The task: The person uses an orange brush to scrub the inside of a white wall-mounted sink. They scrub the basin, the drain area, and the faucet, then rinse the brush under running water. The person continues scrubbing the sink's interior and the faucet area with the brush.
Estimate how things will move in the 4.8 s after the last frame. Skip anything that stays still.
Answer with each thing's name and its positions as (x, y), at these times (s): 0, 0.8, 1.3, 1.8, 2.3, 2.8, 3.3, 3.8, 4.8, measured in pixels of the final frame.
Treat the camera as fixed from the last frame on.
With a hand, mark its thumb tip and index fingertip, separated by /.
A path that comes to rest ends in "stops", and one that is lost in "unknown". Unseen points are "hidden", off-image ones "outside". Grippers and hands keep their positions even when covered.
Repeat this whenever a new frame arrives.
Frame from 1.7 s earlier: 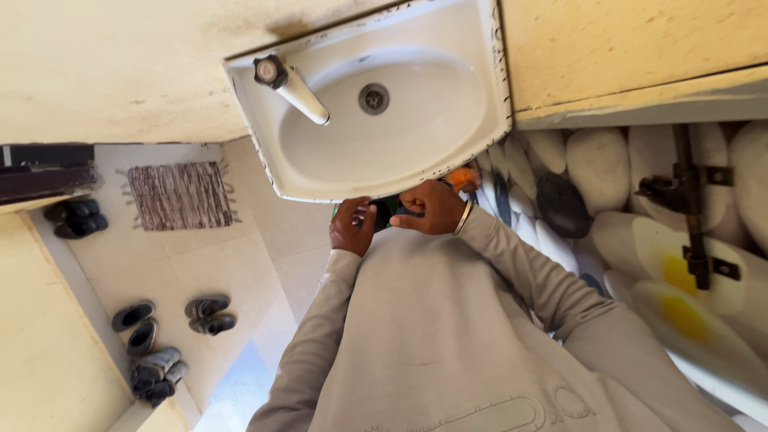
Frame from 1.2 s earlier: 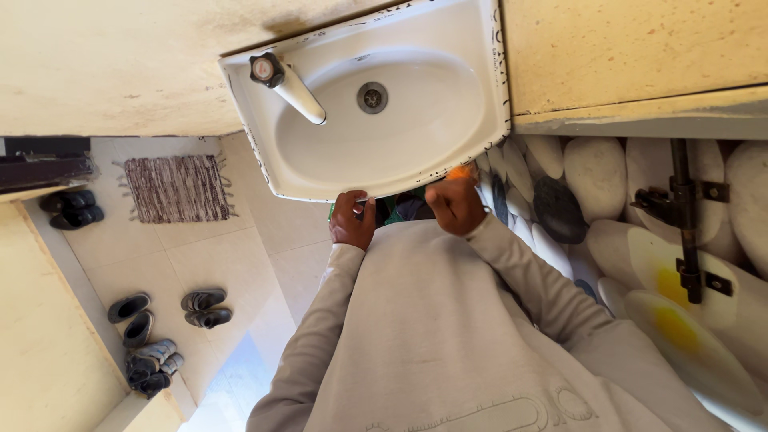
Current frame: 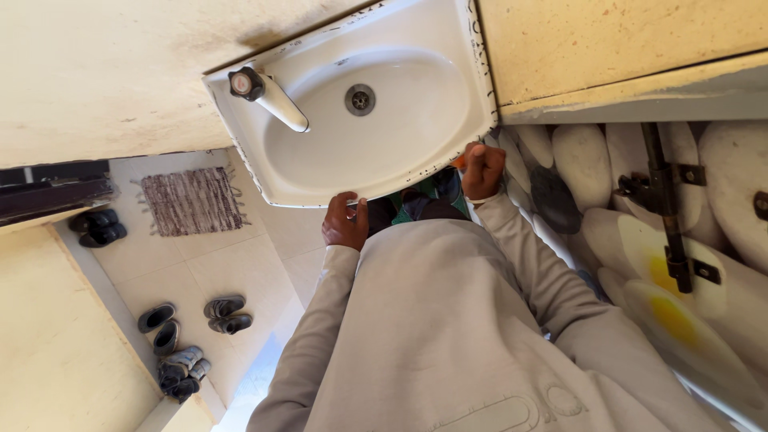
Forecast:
orange scrub brush: (463, 160) (489, 142) (489, 142) (469, 154) (422, 173) (424, 162) (427, 159) (429, 148) (428, 131)
left hand: (364, 199)/(356, 196) (363, 198)/(353, 195) (364, 198)/(355, 195) (364, 198)/(354, 196) (348, 197)/(350, 197) stops
right hand: (478, 144)/(478, 167) (522, 131)/(508, 156) (518, 134)/(506, 160) (393, 175)/(398, 177) (341, 231)/(363, 227) (346, 220)/(374, 215) (348, 221)/(373, 214) (344, 193)/(370, 192) (343, 186)/(366, 179)

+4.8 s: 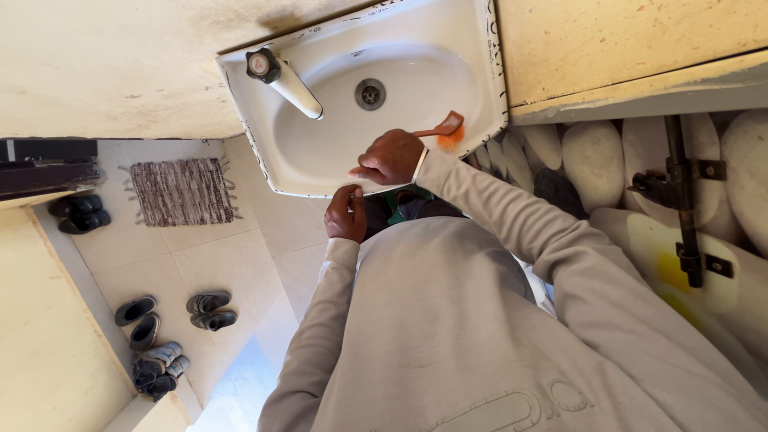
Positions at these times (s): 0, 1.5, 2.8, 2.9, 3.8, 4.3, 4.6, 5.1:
orange scrub brush: (438, 130) (398, 112) (412, 90) (407, 106) (426, 89) (432, 105) (438, 98) (443, 94)
right hand: (351, 181)/(374, 175) (341, 163)/(354, 162) (351, 145)/(377, 146) (343, 156)/(364, 158) (352, 143)/(379, 145) (351, 153)/(374, 151) (362, 159)/(376, 158) (367, 147)/(391, 147)

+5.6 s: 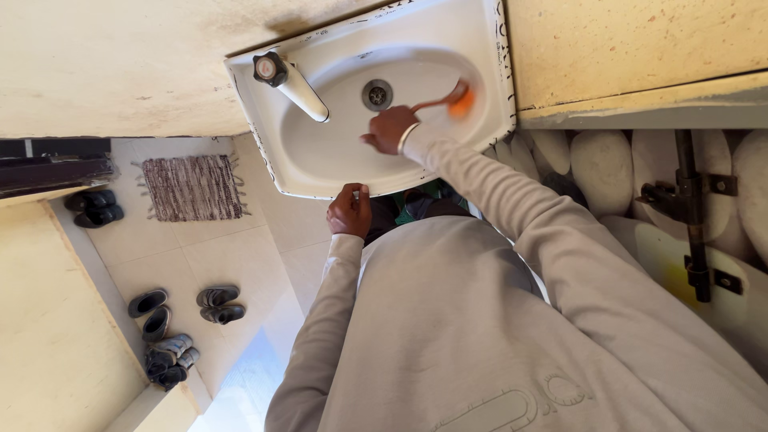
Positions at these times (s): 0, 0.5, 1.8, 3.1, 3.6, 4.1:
orange scrub brush: (446, 101) (456, 109) (447, 84) (418, 125) (419, 109) (422, 96)
right hand: (362, 140)/(386, 141) (370, 148)/(388, 145) (370, 137)/(394, 137) (349, 166)/(371, 168) (351, 159)/(368, 160) (353, 143)/(374, 147)

